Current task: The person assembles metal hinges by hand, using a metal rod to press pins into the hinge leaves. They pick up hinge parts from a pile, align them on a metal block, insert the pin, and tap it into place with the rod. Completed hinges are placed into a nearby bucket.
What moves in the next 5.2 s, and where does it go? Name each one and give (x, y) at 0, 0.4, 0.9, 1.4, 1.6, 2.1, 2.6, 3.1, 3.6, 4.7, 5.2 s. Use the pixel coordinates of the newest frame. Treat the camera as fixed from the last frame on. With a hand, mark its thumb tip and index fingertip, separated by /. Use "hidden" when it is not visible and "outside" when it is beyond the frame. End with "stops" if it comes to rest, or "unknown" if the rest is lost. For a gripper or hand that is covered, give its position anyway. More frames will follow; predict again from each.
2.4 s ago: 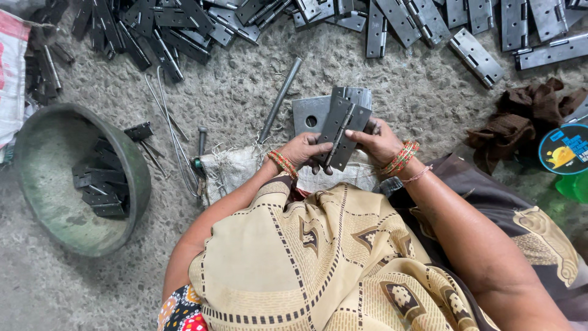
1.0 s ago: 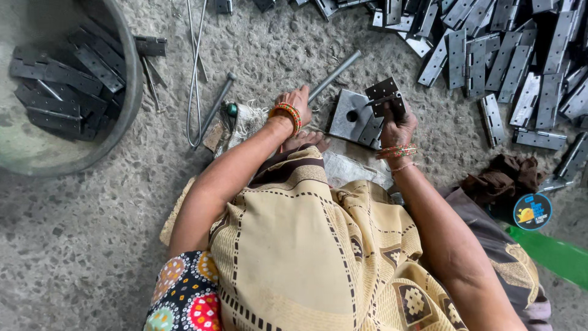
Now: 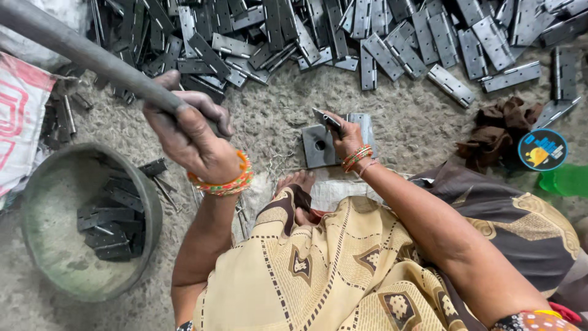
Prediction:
metal rod: (92, 57) (305, 111) (319, 97) (276, 74) (311, 117) (275, 128) (283, 136) stops
dark steel hinge: (328, 120) (327, 122) (328, 123) (323, 127) (329, 131) (351, 126) (325, 145) (115, 155) (131, 249) stops
left hand: (195, 116)/(191, 95) (296, 141)/(294, 134) (305, 137)/(298, 117) (275, 130)/(266, 110) (299, 141)/(294, 128) (272, 147)/(269, 145) (302, 144)/(308, 154) (115, 174)/(130, 164) (271, 140)/(271, 137) (272, 154)/(266, 146) (275, 151)/(268, 146)
right hand: (330, 127)/(323, 112) (328, 130)/(324, 117) (328, 130)/(322, 115) (326, 133)/(319, 117) (327, 136)/(317, 119) (353, 123)/(353, 124) (330, 138)/(329, 141) (368, 130)/(387, 124) (355, 135)/(377, 121) (348, 143)/(355, 132) (349, 144)/(350, 133)

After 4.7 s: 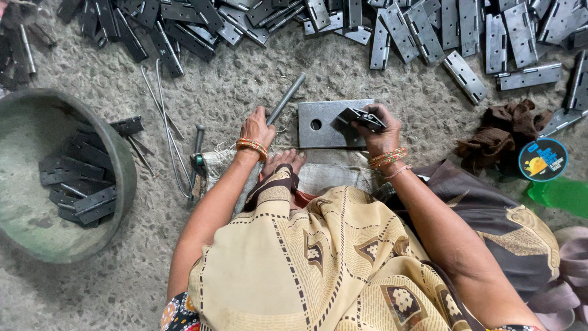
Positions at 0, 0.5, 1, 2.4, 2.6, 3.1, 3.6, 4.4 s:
metal rod: (283, 103) (282, 101) (339, 112) (353, 105) (341, 111) (284, 100) (289, 110) (279, 116)
dark steel hinge: (362, 119) (367, 121) (366, 124) (360, 120) (362, 121) (362, 124) (357, 139) (323, 153)
left hand: (266, 125)/(261, 115) (271, 122)/(263, 115) (323, 131)/(326, 114) (319, 134)/(318, 119) (320, 133)/(316, 122) (271, 112)/(270, 110) (309, 124)/(301, 118) (339, 150)/(347, 145)
right hand: (351, 125)/(361, 115) (353, 127)/(356, 115) (352, 127)/(352, 115) (351, 126)/(350, 112) (353, 124)/(354, 110) (371, 118)/(374, 114) (379, 119)/(385, 110) (328, 158)/(323, 149)

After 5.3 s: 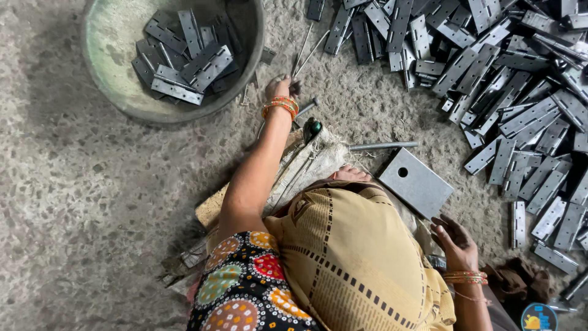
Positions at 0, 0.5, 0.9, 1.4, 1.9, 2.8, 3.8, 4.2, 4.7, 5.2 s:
dark steel hinge: (267, 56) (267, 56) (267, 56) (266, 52) (284, 49) (532, 181) outside outside outside outside
left hand: (288, 73)/(290, 73) (281, 64)/(283, 68) (280, 59)/(283, 66) (277, 56)/(281, 65) (289, 57)/(292, 70) (432, 163)/(431, 161) (516, 279)/(543, 268) (469, 268)/(504, 271) (477, 270)/(479, 261) (464, 235)/(469, 227)
right hand: (440, 228)/(442, 217) (448, 235)/(450, 226) (469, 244)/(465, 234) (458, 247)/(463, 232) (447, 232)/(446, 222) (458, 220)/(456, 206) (499, 248)/(499, 233) (422, 253)/(429, 240) (446, 259)/(461, 249) outside

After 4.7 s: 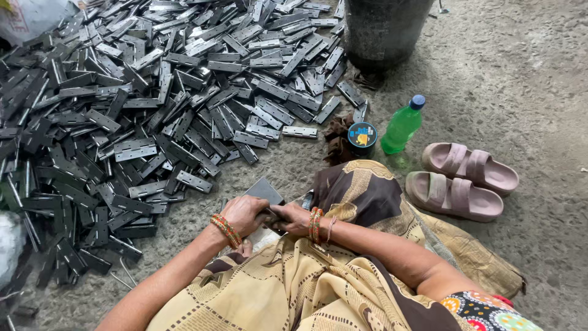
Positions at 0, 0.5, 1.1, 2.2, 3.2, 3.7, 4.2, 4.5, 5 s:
dark steel hinge: (269, 217) (250, 222) (251, 122) hidden hidden hidden hidden hidden hidden
left hand: (265, 217)/(261, 213) (244, 219)/(241, 213) (240, 120)/(242, 124) (264, 207)/(262, 202) (258, 209)/(257, 205) (266, 228)/(265, 220) (266, 223)/(267, 216) (274, 235)/(273, 226) (259, 253)/(254, 244)
right hand: (273, 226)/(266, 214) (421, 157)/(428, 148) (415, 205)/(440, 206) (411, 201)/(433, 200) (416, 224)/(434, 227) (424, 212)/(440, 214) (427, 212)/(443, 217) (434, 208)/(451, 211) (410, 147)/(412, 140)

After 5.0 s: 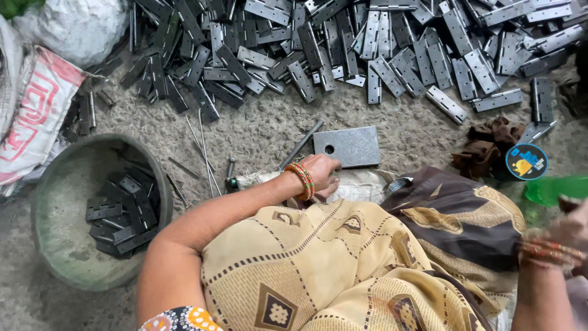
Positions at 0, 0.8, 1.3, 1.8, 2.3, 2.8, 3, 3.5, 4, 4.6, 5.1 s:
dark steel hinge: hidden (274, 47) (274, 47) (284, 93) (274, 20) (329, 106) (348, 113) (343, 119) stops
thin metal hinge pin: hidden (379, 122) (370, 109) (362, 121) hidden hidden hidden hidden hidden (360, 128) (359, 127)
left hand: (336, 181)/(335, 170) (280, 82)/(272, 72) (282, 83)/(272, 55) (279, 102)/(274, 103) (271, 41)/(271, 39) (323, 134)/(317, 130) (337, 138)/(331, 133) (334, 134)/(336, 141) (304, 105)/(300, 105) (299, 93)/(285, 88) (305, 93)/(299, 93)
right hand: (583, 202)/outside (383, 113)/(382, 110) (369, 107)/(367, 105) (358, 120)/(357, 118) (349, 133)/(347, 131) (343, 136)/(343, 136) (343, 128)/(342, 133) (350, 130)/(346, 127) (353, 131)/(351, 125) (352, 127)/(358, 120) (353, 128)/(357, 121)

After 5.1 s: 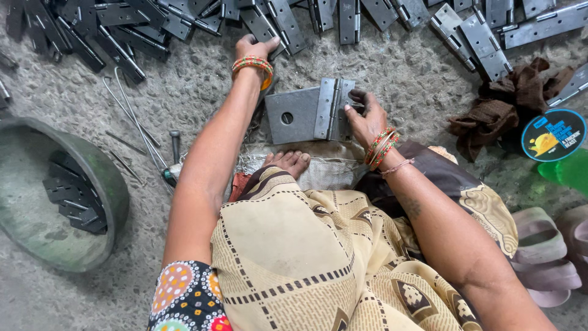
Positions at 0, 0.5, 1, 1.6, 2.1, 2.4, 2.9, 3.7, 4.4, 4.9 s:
metal rod: (252, 114) (252, 114) (252, 114) (252, 114) (252, 114) (252, 114) (252, 114) (252, 114) (252, 114) (257, 99)
dark steel hinge: (261, 28) (258, 48) (248, 63) (202, 109) (252, 92) (284, 119) (283, 117) (310, 145) (298, 133) (282, 104)
left hand: (277, 40)/(269, 39) (260, 48)/(261, 49) (252, 51)/(256, 56) (244, 88)/(229, 78) (269, 100)/(260, 94) (285, 113)/(274, 107) (286, 117)/(275, 108) (308, 133)/(314, 127) (277, 123)/(274, 120) (248, 122)/(246, 110)
right hand: (348, 108)/(355, 92) (353, 105)/(359, 89) (347, 103)/(354, 87) (346, 100)/(354, 83) (346, 103)/(354, 86) (339, 111)/(346, 93) (329, 114)/(332, 98) (332, 122)/(325, 112) (336, 106)/(335, 100) (320, 81)/(319, 77)

